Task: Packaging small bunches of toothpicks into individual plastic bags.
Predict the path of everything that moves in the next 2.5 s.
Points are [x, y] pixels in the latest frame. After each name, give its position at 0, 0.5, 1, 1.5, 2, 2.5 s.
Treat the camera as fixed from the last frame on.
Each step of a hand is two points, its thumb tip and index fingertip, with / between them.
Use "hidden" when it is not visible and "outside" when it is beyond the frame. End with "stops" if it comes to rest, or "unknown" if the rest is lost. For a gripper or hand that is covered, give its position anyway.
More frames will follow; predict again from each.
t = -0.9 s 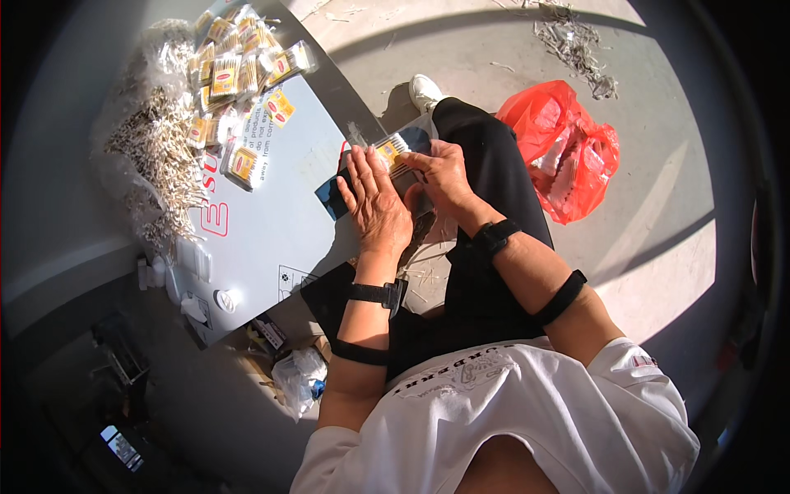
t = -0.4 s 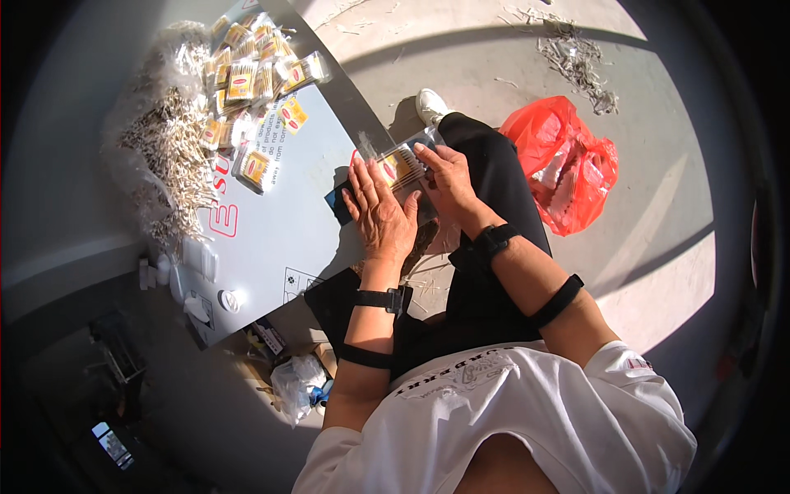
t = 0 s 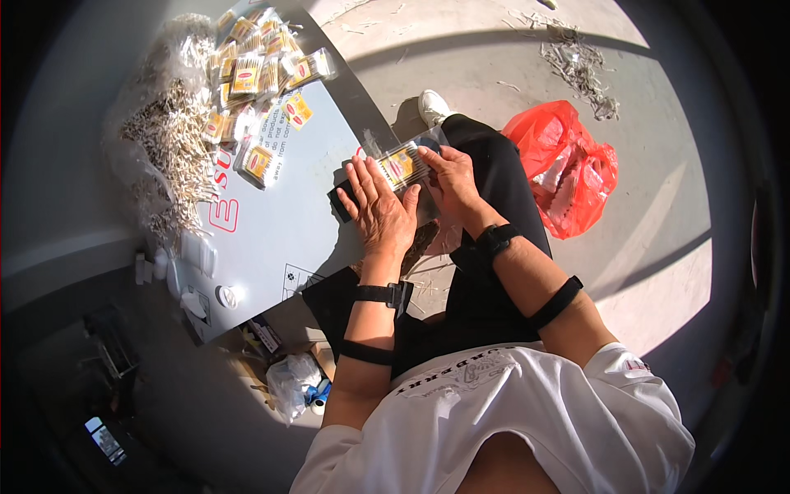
right hand: [421, 146]/[426, 161] [424, 149]/[435, 162] [390, 182]/[389, 173] [354, 223]/[346, 217] [350, 226]/[342, 221] [350, 220]/[343, 215]

